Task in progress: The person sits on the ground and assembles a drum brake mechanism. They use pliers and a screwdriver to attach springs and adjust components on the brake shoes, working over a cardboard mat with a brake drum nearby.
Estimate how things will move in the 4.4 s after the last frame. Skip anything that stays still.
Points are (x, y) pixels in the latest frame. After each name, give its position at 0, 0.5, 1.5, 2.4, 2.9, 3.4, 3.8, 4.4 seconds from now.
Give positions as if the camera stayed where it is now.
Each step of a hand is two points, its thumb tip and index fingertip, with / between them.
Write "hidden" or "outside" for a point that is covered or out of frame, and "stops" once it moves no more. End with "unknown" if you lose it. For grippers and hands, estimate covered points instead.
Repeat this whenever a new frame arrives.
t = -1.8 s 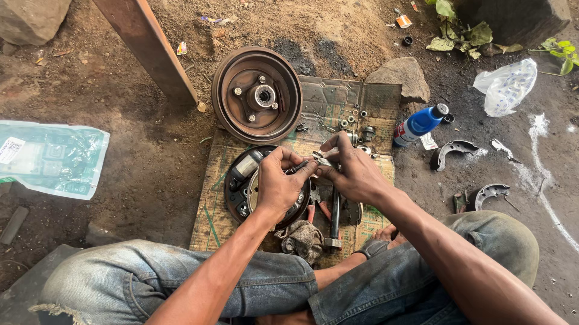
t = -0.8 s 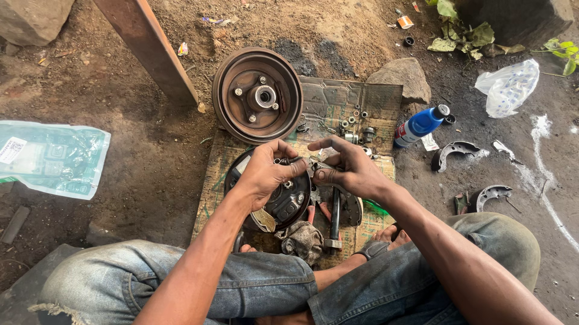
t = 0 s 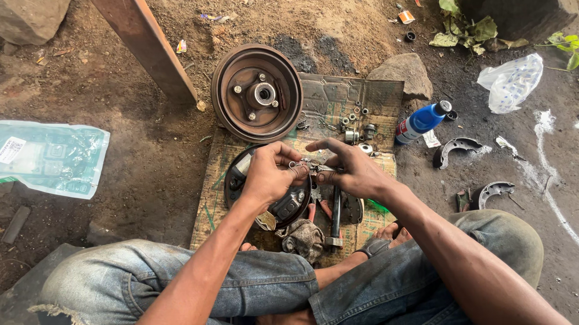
right hand: (314, 179)/(309, 146) (319, 177)/(310, 147) (314, 178)/(311, 159) (310, 175)/(309, 155) (309, 176)/(307, 157) stops

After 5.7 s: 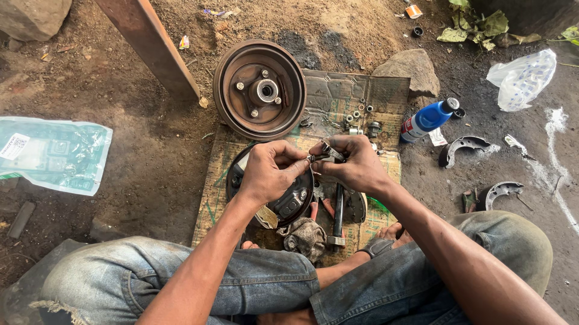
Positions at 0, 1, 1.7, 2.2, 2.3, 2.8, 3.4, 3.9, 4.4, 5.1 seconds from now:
curved olive brake shoe: (266, 217) (266, 217) (266, 217) (266, 217) (266, 217) (266, 217) (253, 199) (262, 193) (271, 190) (286, 190)
silver brake strut with small spring: (326, 155) (327, 159) (325, 168) (321, 167) (321, 168) (318, 169) (316, 168) (318, 170) stops
left hand: (307, 163)/(305, 159) (297, 160)/(295, 156) (311, 169)/(310, 166) (306, 172)/(307, 163) (305, 173)/(308, 161) (302, 169)/(303, 166) (267, 180)/(246, 176) (262, 187)/(249, 165) (281, 173)/(284, 169) (291, 160)/(300, 166)
right hand: (315, 167)/(313, 154) (324, 171)/(322, 149) (319, 179)/(307, 154) (317, 179)/(312, 159) (318, 177)/(310, 163) (315, 181)/(309, 164) (309, 180)/(305, 162) (311, 182)/(307, 164) (309, 182)/(305, 163) (306, 181)/(302, 159)

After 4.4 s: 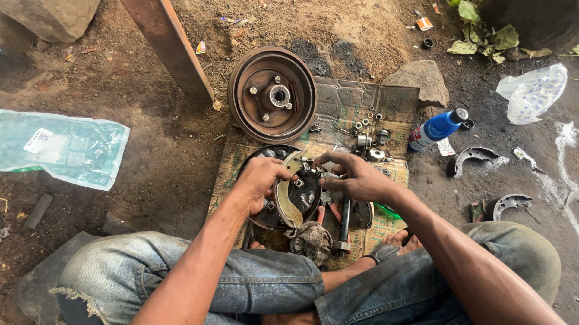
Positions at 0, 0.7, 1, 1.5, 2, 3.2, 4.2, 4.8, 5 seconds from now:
curved olive brake shoe: (282, 191) (298, 192) (299, 192) (298, 192) (294, 192) (304, 194) stops
left hand: (291, 176)/(294, 172) (302, 164)/(310, 169) (302, 176)/(314, 162) (304, 168)/(311, 168) (305, 170)/(305, 165) (299, 161)/(312, 164) (302, 164)/(316, 177) (308, 169)/(312, 172) (305, 170)/(304, 171)

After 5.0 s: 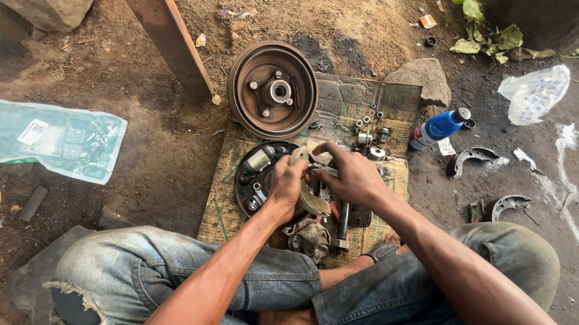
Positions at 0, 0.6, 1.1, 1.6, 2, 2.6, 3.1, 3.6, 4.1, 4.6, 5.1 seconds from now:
curved olive brake shoe: (305, 190) (302, 170) (300, 159) (307, 159) (302, 184) (296, 185) (304, 187) (301, 187) (297, 191) (294, 191) (293, 199)
silver brake strut with small spring: (326, 169) (323, 162) (327, 160) (331, 157) (340, 155) (333, 159) (326, 160) (329, 157) (331, 162) (329, 164) (331, 167)
left hand: (305, 166)/(304, 166) (308, 168)/(303, 156) (308, 169)/(302, 168) (309, 170)/(304, 167) (301, 176)/(304, 166) (296, 135)/(310, 152) (309, 140)/(309, 171) (301, 134)/(320, 146) (301, 136)/(318, 168) (306, 142)/(317, 170) (314, 148)/(315, 179)
right hand: (315, 173)/(318, 153) (312, 164)/(319, 152) (315, 162)/(318, 148) (321, 164)/(324, 153) (323, 164)/(326, 157) (326, 168)/(328, 153) (329, 164)/(328, 159) (325, 165)/(326, 151) (330, 169)/(328, 158) (327, 169)/(325, 157) (331, 174)/(328, 165)

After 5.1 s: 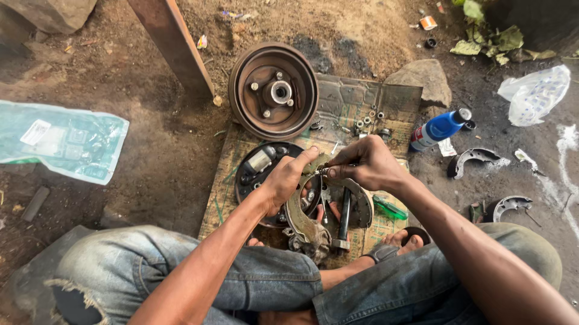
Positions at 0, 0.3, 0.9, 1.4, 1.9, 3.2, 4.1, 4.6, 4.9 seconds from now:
curved olive brake shoe: (295, 200) (299, 193) (283, 188) (272, 183) (271, 188) (280, 196) (281, 199) (285, 203) (285, 204)
silver brake strut with small spring: (332, 169) (333, 166) (323, 154) (319, 151) (321, 159) (333, 178) (333, 182) (326, 182) (326, 184)
long brake return spring: hidden hidden hidden hidden (370, 165) (362, 132) (342, 150) (330, 163) (325, 170)
left hand: (315, 149)/(317, 180) (310, 144)/(317, 172) (291, 136)/(302, 155) (278, 126)/(293, 139) (280, 131)/(298, 148) (295, 142)/(306, 170) (298, 145)/(308, 173) (301, 148)/(311, 176) (302, 149)/(314, 176)
right hand: (332, 176)/(329, 166) (332, 170)/(330, 161) (343, 145)/(340, 138) (321, 215)/(331, 203) (381, 172)/(374, 165) (360, 139)/(353, 141) (341, 158)/(337, 152) (323, 170)/(320, 165) (323, 178)/(320, 172)

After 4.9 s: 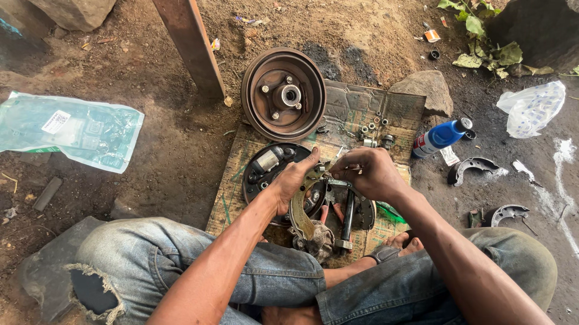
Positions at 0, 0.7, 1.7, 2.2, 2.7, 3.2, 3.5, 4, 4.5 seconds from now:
curved olive brake shoe: (298, 200) (299, 199) (285, 189) (280, 181) (281, 184) (282, 181) (277, 173) (274, 174) (285, 185)
curved olive brake shoe: (366, 209) (366, 209) (366, 209) (378, 194) (379, 167) (383, 162) (411, 131) (403, 136) (391, 166)
silver brake strut with small spring: (337, 182) (339, 174) (335, 165) (327, 152) (330, 154) (329, 153) (319, 134) (316, 134) (331, 154)
long brake return spring: (338, 169) (334, 162) (327, 150) (319, 139) (325, 141) (324, 139) (313, 121) (310, 124) (328, 140)
left hand: (317, 148)/(325, 175) (326, 154)/(328, 167) (313, 149)/(299, 167) (302, 139)/(297, 156) (304, 140)/(310, 153) (303, 139)/(309, 151) (287, 125)/(299, 136) (285, 127)/(292, 138) (303, 141)/(306, 156)
right hand: (335, 177)/(333, 171) (346, 167)/(342, 162) (392, 147)/(392, 140) (359, 194)/(362, 176) (362, 158)/(354, 154) (365, 155)/(359, 141) (405, 129)/(395, 112) (395, 136)/(388, 124) (370, 152)/(359, 138)

